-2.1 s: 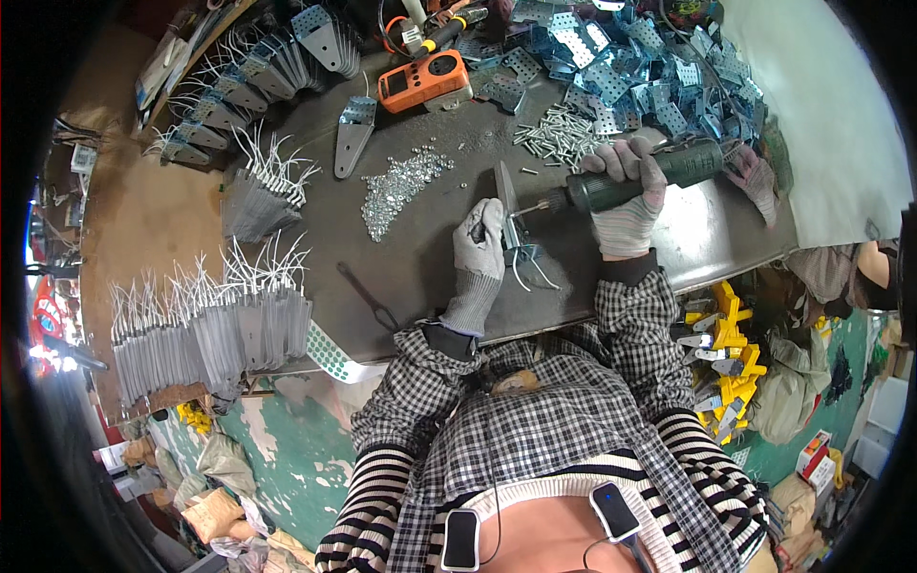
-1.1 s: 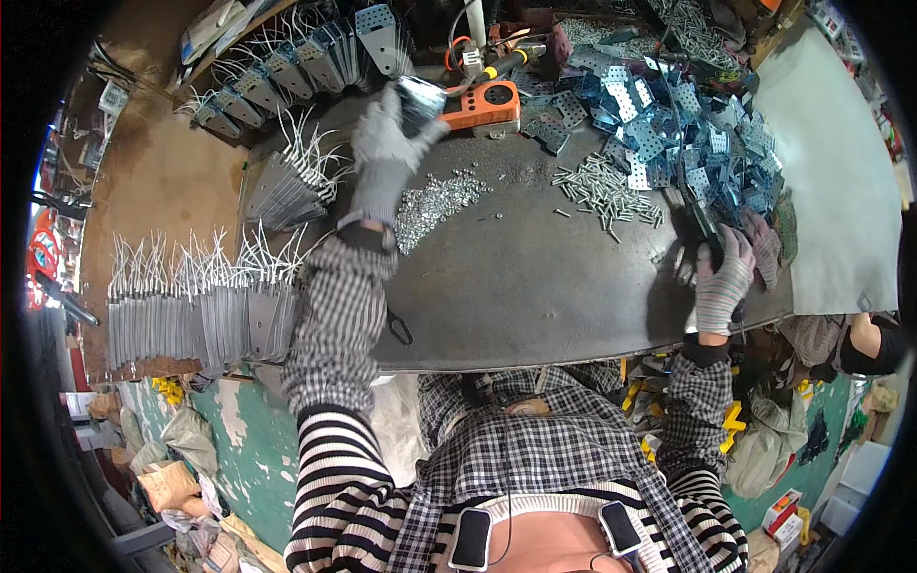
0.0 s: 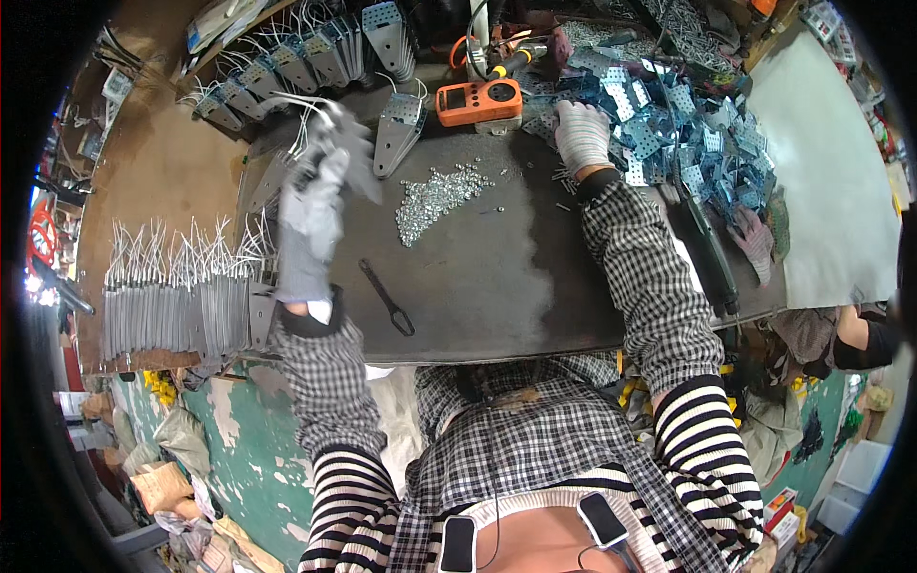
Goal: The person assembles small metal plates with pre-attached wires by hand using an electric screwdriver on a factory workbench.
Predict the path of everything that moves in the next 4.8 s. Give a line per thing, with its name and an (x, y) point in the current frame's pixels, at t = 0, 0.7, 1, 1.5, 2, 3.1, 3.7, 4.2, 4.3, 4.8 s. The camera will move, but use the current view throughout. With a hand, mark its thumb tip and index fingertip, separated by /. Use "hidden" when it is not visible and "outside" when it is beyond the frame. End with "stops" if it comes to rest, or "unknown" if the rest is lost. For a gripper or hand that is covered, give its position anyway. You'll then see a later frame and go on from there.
tapered metal plate with white wires: (348, 155) (504, 236) (488, 245) (503, 252) (522, 251) (626, 195) (549, 242) (548, 241) (543, 241) (534, 236)
perforated blue metal bracket: hidden (536, 138) (485, 203) (498, 206) (521, 206) (632, 163) (540, 211) stops
perforated blue metal bracket: hidden hidden (549, 141) (549, 141) (549, 141) (540, 133) (522, 221) (518, 218) (518, 218) (525, 211)
left hand: (345, 175)/(338, 137) (491, 219)/(515, 214) (468, 208)/(498, 205) (475, 220)/(510, 223) (504, 222)/(535, 224) (552, 139)/(538, 131) (514, 207)/(514, 201) (513, 202)/(509, 197) (517, 207)/(514, 200) (520, 195)/(518, 194)
right hand: (560, 123)/(565, 115) (555, 128)/(553, 116) (550, 195)/(552, 182) (537, 224)/(537, 210) (603, 223)/(602, 207) (618, 239)/(642, 168) (562, 278)/(556, 208) (552, 283)/(549, 211) (548, 280)/(553, 212) (538, 282)/(540, 221)

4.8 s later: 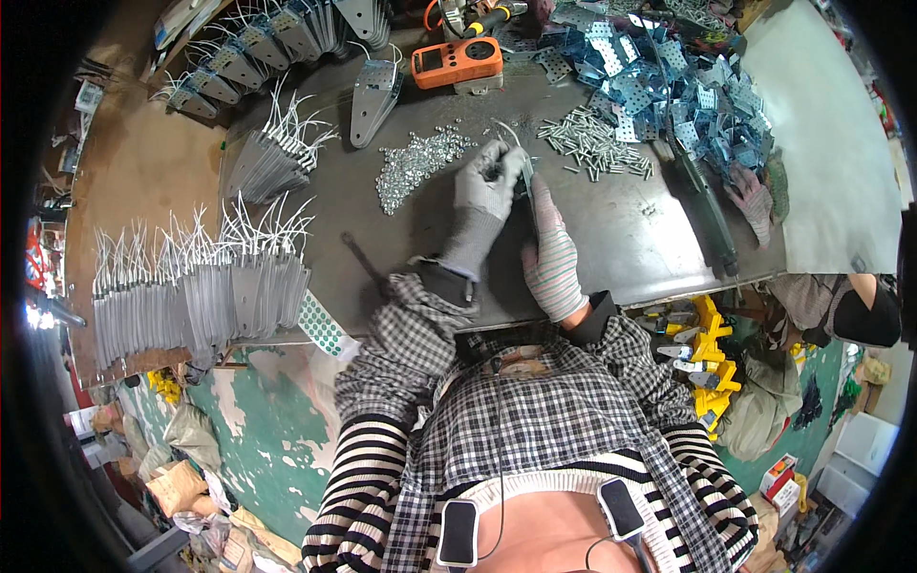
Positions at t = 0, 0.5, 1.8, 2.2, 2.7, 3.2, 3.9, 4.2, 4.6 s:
dark green electric screwdriver: (706, 219) (706, 219) (732, 194) (656, 188) (649, 188) (644, 190) (648, 176) (659, 184) (681, 186)
tapered metal plate with white wires: (532, 198) (528, 200) (531, 218) (533, 218) (530, 219) (528, 216) (522, 217) (525, 217) (528, 201)
perforated blue metal bracket: (530, 172) (526, 174) (529, 178) (529, 180) (527, 181) (525, 178) (517, 178) (516, 189) (538, 234)
perforated blue metal bracket: (521, 172) (515, 173) (517, 172) (518, 173) (516, 175) (515, 171) (506, 175) (513, 198) (523, 237)
left hand: (515, 155)/(513, 155) (477, 163)/(473, 165) (519, 203)/(523, 182) (520, 205)/(524, 184) (502, 206)/(499, 176) (529, 218)/(518, 178) (533, 200)/(525, 201) (479, 180)/(497, 180) (521, 239)/(510, 239)
right hand: (537, 247)/(538, 182) (533, 248)/(537, 184) (733, 183)/(732, 151) (678, 164)/(669, 154) (668, 163)/(661, 159) (665, 170)/(657, 163) (669, 159)/(659, 147) (681, 172)/(664, 147) (703, 172)/(688, 145)

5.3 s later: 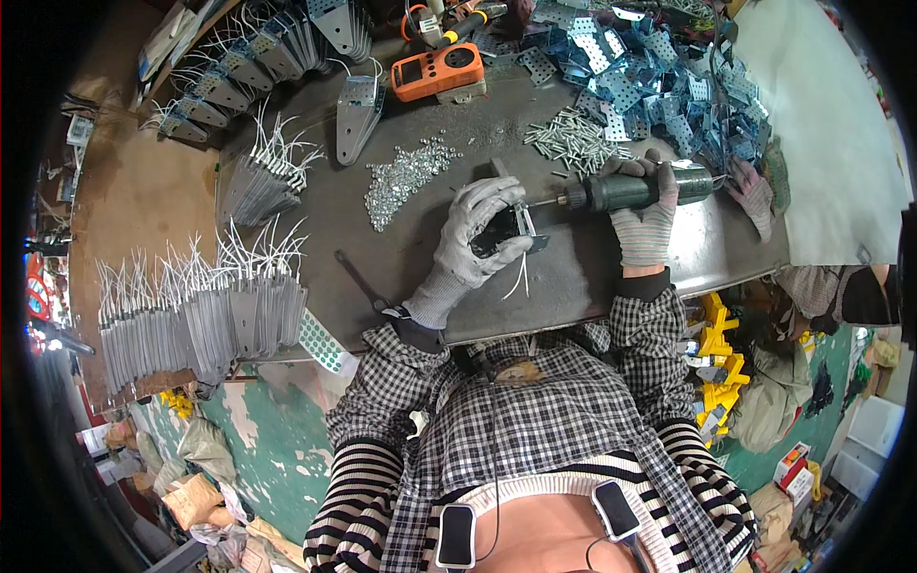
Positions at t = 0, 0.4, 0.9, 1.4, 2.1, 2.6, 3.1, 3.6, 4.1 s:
left hand: (531, 246)/(520, 193) (531, 247)/(520, 194) (525, 241)/(516, 194) (452, 152)/(450, 151) (486, 217)/(491, 203) (493, 219)/(493, 203) (495, 217)/(491, 203) (495, 218)/(498, 205) (498, 212)/(499, 205)

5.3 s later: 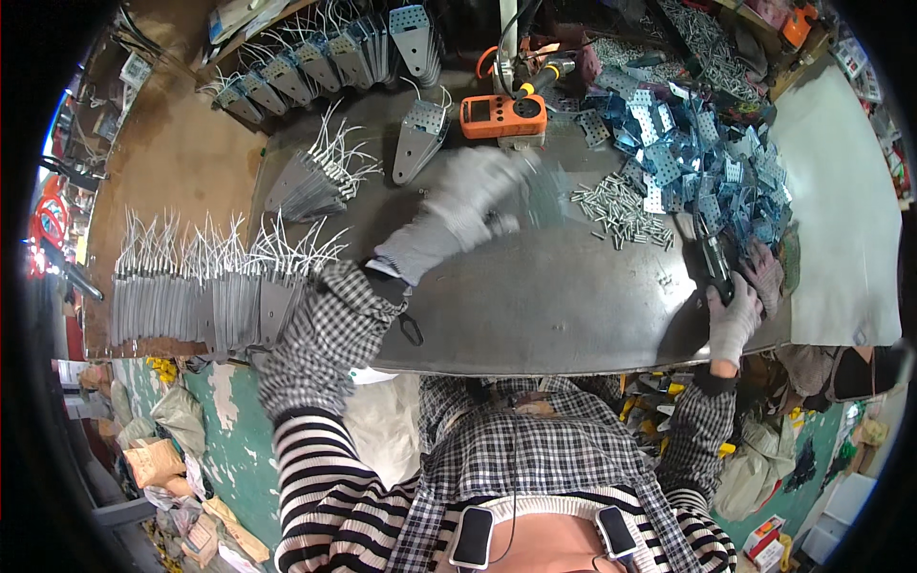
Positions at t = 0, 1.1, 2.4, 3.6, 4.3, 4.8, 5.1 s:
dark green electric screwdriver: (716, 269) (715, 290) stops
tapered metal plate with wires and brackets: (418, 139) (378, 50) (377, 65) hidden hidden hidden hidden
tapered metal plate with white wires: (504, 175) (370, 49) (377, 62) stops
tapered metal plate with white wires: hidden hidden hidden (516, 289) (505, 262) (511, 264) (508, 276)
perforated blue metal bracket: hidden hidden hidden (507, 266) (497, 234) (515, 244) (507, 240)
left hand: (504, 219)/(538, 184) (411, 77)/(352, 71) (411, 96)/(385, 98) (509, 264)/(532, 262) (510, 242)/(509, 235) (520, 256)/(518, 247) (508, 252)/(519, 250)
right hand: (716, 290)/(738, 269) (549, 225)/(544, 211) (546, 225)/(540, 211) (574, 213)/(567, 188) (551, 250)/(552, 238) (541, 263)/(546, 255) (553, 237)/(561, 230)

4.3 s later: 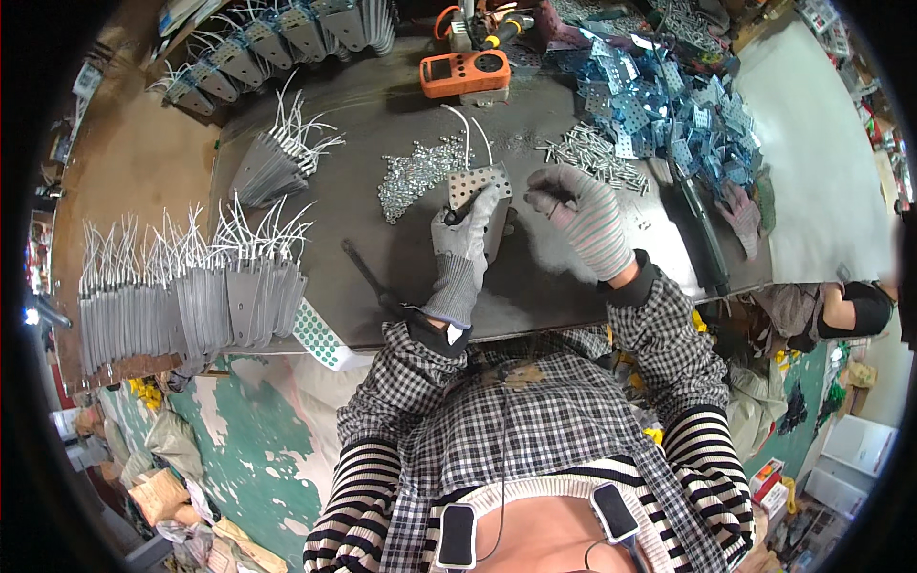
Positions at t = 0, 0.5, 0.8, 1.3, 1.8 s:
tapered metal plate with white wires: (487, 215) (493, 217) (492, 229) (498, 228) (517, 221)
perforated blue metal bracket: (477, 186) (496, 196) (487, 192) (497, 185) (510, 182)
left hand: (492, 193)/(488, 188) (503, 207)/(500, 198) (491, 204)/(500, 202) (485, 202)/(507, 202) (504, 209)/(508, 202)
right hand: (536, 198)/(535, 185) (525, 212)/(530, 203) (534, 186)/(542, 179) (554, 150)/(554, 130) (522, 201)/(515, 191)

